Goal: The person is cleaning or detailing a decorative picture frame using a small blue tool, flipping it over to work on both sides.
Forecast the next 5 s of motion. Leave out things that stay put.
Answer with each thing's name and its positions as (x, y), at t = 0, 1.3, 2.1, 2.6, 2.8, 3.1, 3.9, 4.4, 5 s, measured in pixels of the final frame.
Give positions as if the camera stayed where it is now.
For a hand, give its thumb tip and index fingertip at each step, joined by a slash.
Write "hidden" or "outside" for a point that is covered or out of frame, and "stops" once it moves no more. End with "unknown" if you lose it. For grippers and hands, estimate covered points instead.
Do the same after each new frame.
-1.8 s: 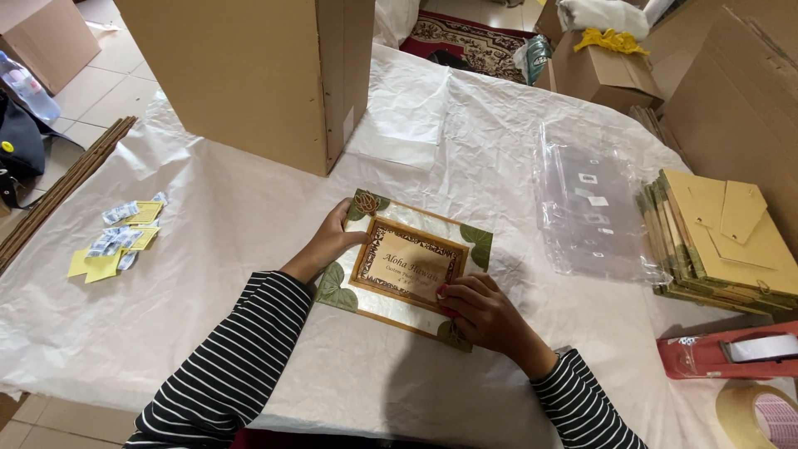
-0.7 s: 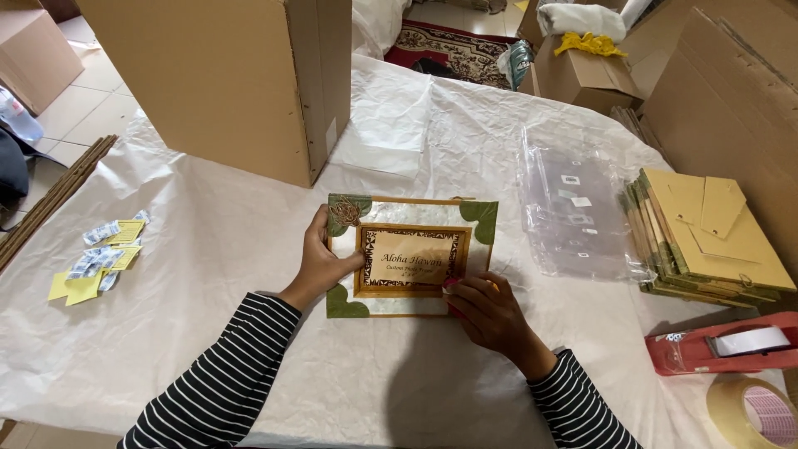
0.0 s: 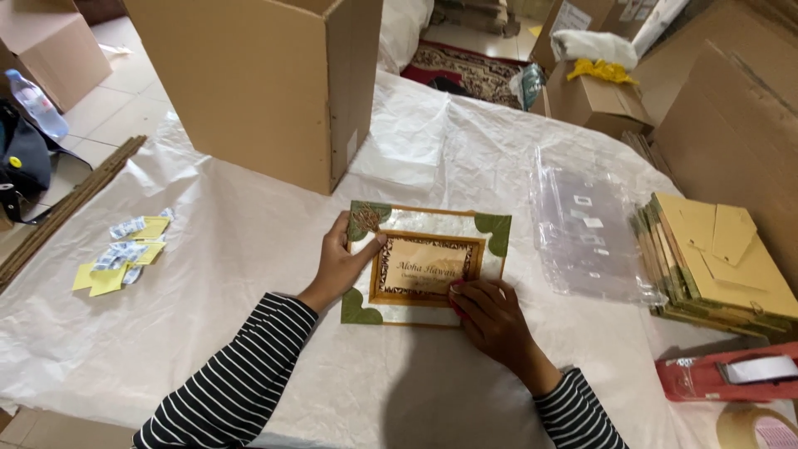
small multicolored cleaning cloth: (456, 293) (455, 294) (456, 289) (409, 256) (387, 263) (394, 290) (453, 268) (445, 252) (393, 272)
right hand: (459, 308)/(451, 296) (461, 312)/(451, 296) (458, 307)/(452, 294) (409, 267)/(407, 251) (390, 285)/(382, 263) (406, 305)/(396, 296) (450, 272)/(456, 283) (442, 275)/(438, 250) (394, 316)/(390, 284)

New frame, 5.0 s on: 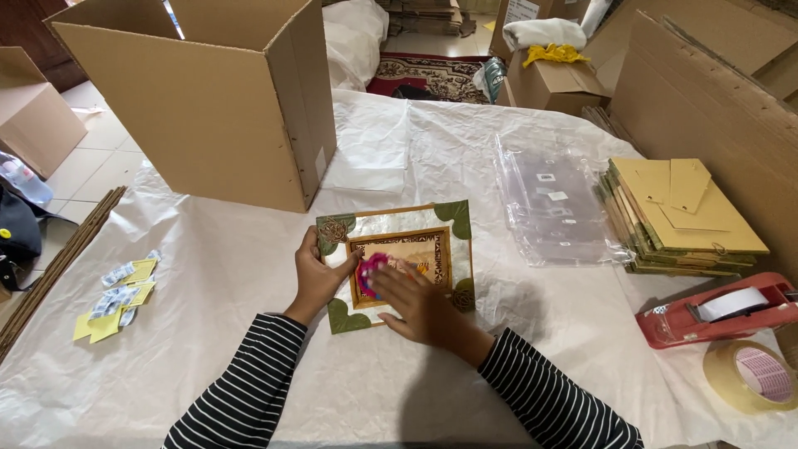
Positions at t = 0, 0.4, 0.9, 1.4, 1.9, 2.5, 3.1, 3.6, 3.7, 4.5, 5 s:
small multicolored cleaning cloth: (370, 274) (378, 289) (391, 286) (381, 315) (404, 294) (368, 299) (403, 289) (439, 263) (441, 250) (428, 275) (382, 298)
right hand: (378, 316)/(369, 287) (384, 308)/(376, 304) (401, 300)/(391, 296) (389, 328)/(387, 328) (411, 302)/(402, 299) (376, 322)/(365, 314) (391, 308)/(400, 309) (442, 270)/(445, 266) (446, 255)/(449, 247) (432, 274)/(438, 274) (387, 304)/(383, 301)

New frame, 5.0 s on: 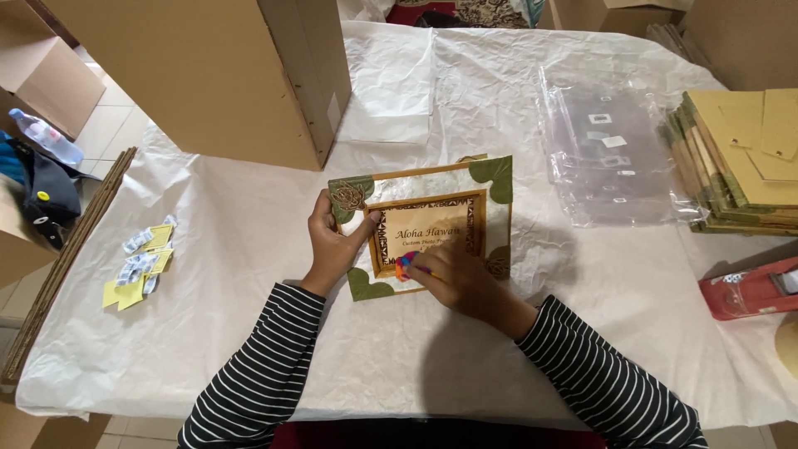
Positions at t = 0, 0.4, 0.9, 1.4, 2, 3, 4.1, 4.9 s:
small multicolored cleaning cloth: (407, 266) (393, 272) (423, 269) (431, 253) (475, 213) (515, 215) hidden (517, 214)
left hand: (383, 213)/(359, 192) (382, 212)/(359, 191) (382, 213)/(359, 194) (382, 213)/(358, 191) (383, 213)/(358, 197) (379, 213)/(360, 197) (332, 196)/(352, 195) (379, 208)/(360, 193)
right hand: (412, 272)/(408, 269) (405, 279)/(394, 272) (430, 268)/(430, 263) (441, 262)/(438, 257) (480, 224)/(480, 216) (480, 198)/(478, 213) (516, 195)/(503, 228) (489, 194)/(500, 224)

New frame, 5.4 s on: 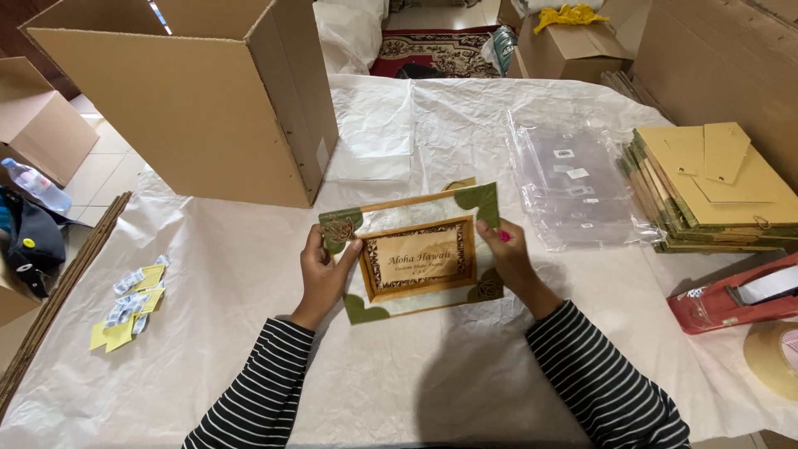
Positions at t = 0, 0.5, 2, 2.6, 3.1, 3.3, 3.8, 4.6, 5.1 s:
decorative picture frame with green corners: (416, 253) (421, 216) (402, 216) (383, 206) (397, 216) (401, 219) (417, 249) (423, 267) (420, 271)
small multicolored cleaning cloth: (504, 236) hidden (425, 257) (464, 213) (430, 243) (454, 218) (476, 224) (475, 228) (438, 254)
left hand: (363, 242)/(347, 228) (338, 262)/(381, 221) (377, 267)/(367, 226) (366, 263)/(352, 222) (371, 268)/(358, 223) (371, 269)/(362, 225) (362, 263)/(377, 237) (365, 251)/(370, 245) (367, 244)/(371, 244)
right hand: (477, 221)/(487, 243) (472, 250)/(483, 252) (427, 281)/(421, 277) (460, 237)/(454, 213) (439, 268)/(421, 254) (463, 239)/(445, 223) (469, 224)/(464, 209) (464, 230)/(460, 218) (441, 263)/(433, 255)

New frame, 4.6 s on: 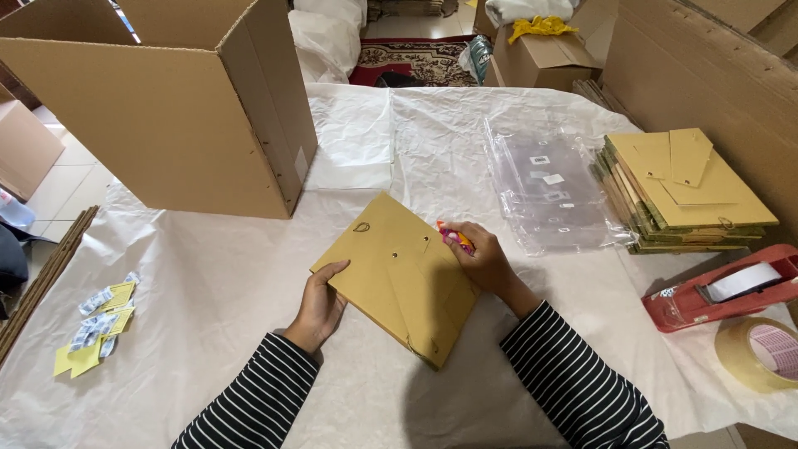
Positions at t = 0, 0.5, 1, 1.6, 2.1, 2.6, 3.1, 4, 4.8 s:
small multicolored cleaning cloth: (455, 237) (419, 264) (435, 249) (425, 250) (412, 261) (409, 313) (402, 320) (337, 279) (372, 245)
left hand: (346, 263)/(351, 256) (348, 256)/(352, 256) (346, 256)/(351, 255) (349, 255)/(351, 253) (351, 255)/(353, 252) (350, 255)/(355, 251) (321, 237)/(351, 239) (304, 240)/(346, 240) (311, 240)/(348, 241)
right hand: (444, 239)/(440, 227) (423, 273)/(415, 265) (435, 255)/(426, 248) (428, 260)/(416, 251) (414, 265)/(404, 250) (423, 317)/(406, 319) (411, 325)/(394, 325) (337, 291)/(333, 280) (383, 251)/(367, 252)

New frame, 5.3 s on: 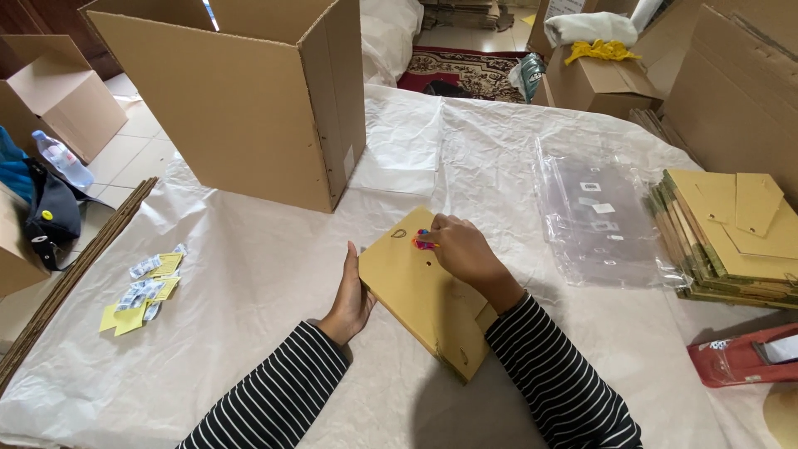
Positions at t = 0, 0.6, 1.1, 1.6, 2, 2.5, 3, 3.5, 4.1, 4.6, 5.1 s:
small multicolored cleaning cloth: (424, 239) (435, 221) (397, 249) (407, 242) (405, 240) (438, 223) (446, 229) (479, 256) (440, 297) (391, 291) (411, 329)
right hand: (437, 250)/(421, 244) (441, 231)/(431, 222) (409, 264)/(394, 254) (416, 252)/(393, 232) (415, 248)/(399, 231) (445, 230)/(431, 220) (450, 238)/(436, 230) (483, 258)/(472, 254) (443, 307)/(434, 302) (392, 298)/(383, 291) (415, 330)/(407, 334)

